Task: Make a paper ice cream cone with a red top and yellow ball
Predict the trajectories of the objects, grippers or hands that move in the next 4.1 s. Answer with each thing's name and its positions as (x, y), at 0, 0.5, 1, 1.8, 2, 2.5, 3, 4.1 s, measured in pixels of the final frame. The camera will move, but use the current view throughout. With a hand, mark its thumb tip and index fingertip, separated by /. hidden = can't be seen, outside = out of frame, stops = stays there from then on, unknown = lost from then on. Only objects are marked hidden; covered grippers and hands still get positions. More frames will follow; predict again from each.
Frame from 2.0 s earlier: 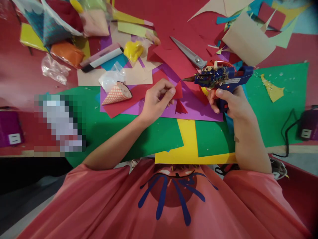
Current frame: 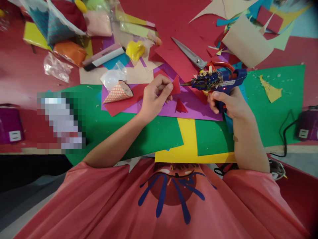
blue hot glue gun: (221, 82) (220, 83) (219, 84) (218, 85) (217, 86) (256, 70) (265, 104) (265, 104)
folded red paper piece: (176, 86) (175, 84) (174, 84) (173, 83) (171, 81) (173, 82) (173, 86) (175, 87)
folded red paper piece: (180, 107) (180, 107) (180, 107) (180, 107) (180, 107) (180, 107) (180, 107) (186, 96)
left hand: (175, 84)/(169, 90) (173, 82)/(169, 88) (172, 80)/(168, 87) (172, 79)/(168, 85) (169, 78)/(166, 84) (169, 72)/(164, 84) (170, 73)/(168, 88) (177, 78)/(172, 85)
right hand: (208, 93)/(212, 100) (208, 93)/(212, 100) (206, 95)/(212, 102) (204, 96)/(212, 101) (205, 96)/(210, 101) (247, 85)/(248, 86) (284, 95)/(282, 114) (187, 94)/(192, 97)

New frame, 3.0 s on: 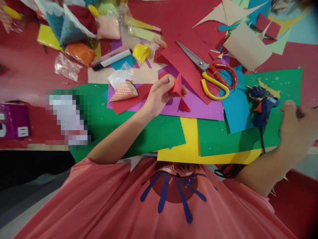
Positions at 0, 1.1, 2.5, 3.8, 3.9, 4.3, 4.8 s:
folded red paper piece: (177, 86) (179, 87) (183, 93) stops
folded red paper piece: (183, 106) (190, 95) stops
left hand: (174, 74)/(172, 88) (181, 78)/(176, 86) (185, 92)/(180, 91) stops
right hand: (282, 97)/(281, 115) (190, 94)/(195, 97) (191, 93)/(191, 90) stops

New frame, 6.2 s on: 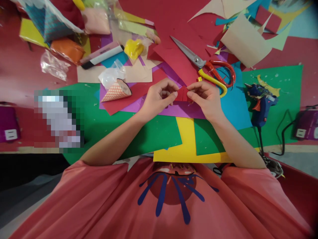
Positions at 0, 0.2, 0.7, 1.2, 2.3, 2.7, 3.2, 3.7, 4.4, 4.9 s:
left hand: (183, 93)/(176, 93) (182, 93)/(176, 92) (182, 93)/(176, 92) (182, 94)/(176, 92) (180, 94)/(178, 93) (181, 95)/(180, 92) (179, 95)/(180, 94) (179, 95)/(181, 96) (179, 97)/(181, 98) (180, 99)/(182, 99)
right hand: (184, 93)/(185, 90) (184, 93)/(185, 90) (184, 93)/(185, 90) (184, 94)/(185, 91) (188, 91)/(187, 88) (187, 93)/(186, 91) (186, 99)/(183, 99) (190, 97)/(186, 97) (186, 101)/(182, 95) (186, 99)/(184, 97)

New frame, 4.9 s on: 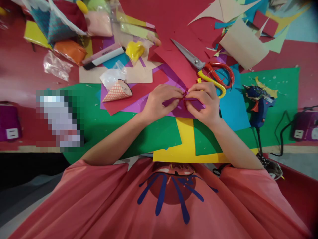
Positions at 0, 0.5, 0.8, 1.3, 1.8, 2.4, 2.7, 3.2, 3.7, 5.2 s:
folded red paper piece: (184, 98) (184, 98) (184, 98) (184, 98) (183, 103) (185, 100) (184, 102) (181, 107) (181, 108) (181, 100)
folded red paper piece: (185, 99) (185, 99) (185, 99) (185, 100) (185, 104) (186, 100) (185, 103) (183, 107) (184, 108) (186, 101)
left hand: (180, 99)/(182, 100) (180, 100)/(181, 99) (180, 100)/(182, 100) (180, 99)/(182, 100) (180, 101)/(182, 100) (184, 106)/(183, 100) (181, 103)/(181, 101) (181, 102)/(180, 103) (180, 102)/(178, 104) (183, 99)/(178, 102)
right hand: (186, 100)/(184, 97) (186, 101)/(183, 96) (186, 101)/(183, 97) (186, 100)/(185, 97) (186, 103)/(187, 101) (185, 101)/(186, 102) (184, 102)/(183, 102) (183, 102)/(182, 104) (182, 102)/(185, 106) (179, 102)/(186, 105)

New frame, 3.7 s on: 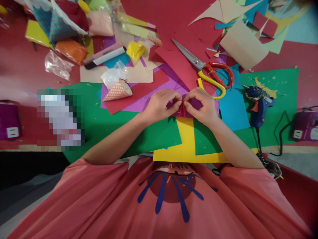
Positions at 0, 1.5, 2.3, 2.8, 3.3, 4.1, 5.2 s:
folded red paper piece: (181, 108) (181, 100) (181, 104) (181, 103) (182, 103) (182, 104) (179, 109)
folded red paper piece: (184, 108) (186, 101) (186, 105) (186, 105) (186, 105) (188, 105) (181, 110)
right hand: (183, 102)/(185, 105) (179, 101)/(186, 105) (183, 99)/(185, 101) (185, 98)/(179, 94) (186, 97)/(181, 95) (200, 86)/(197, 93) (182, 102)/(185, 107)

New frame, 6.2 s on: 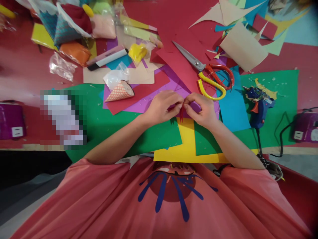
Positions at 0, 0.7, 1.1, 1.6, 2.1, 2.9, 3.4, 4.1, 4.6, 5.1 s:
folded red paper piece: (181, 112) (183, 108) (183, 101) (181, 100) (180, 100) (181, 109) (181, 110) (182, 101) (182, 100) (185, 106)
folded red paper piece: (182, 112) (185, 108) (187, 103) (186, 101) (186, 101) (183, 110) (183, 111) (184, 102) (184, 101) (186, 107)

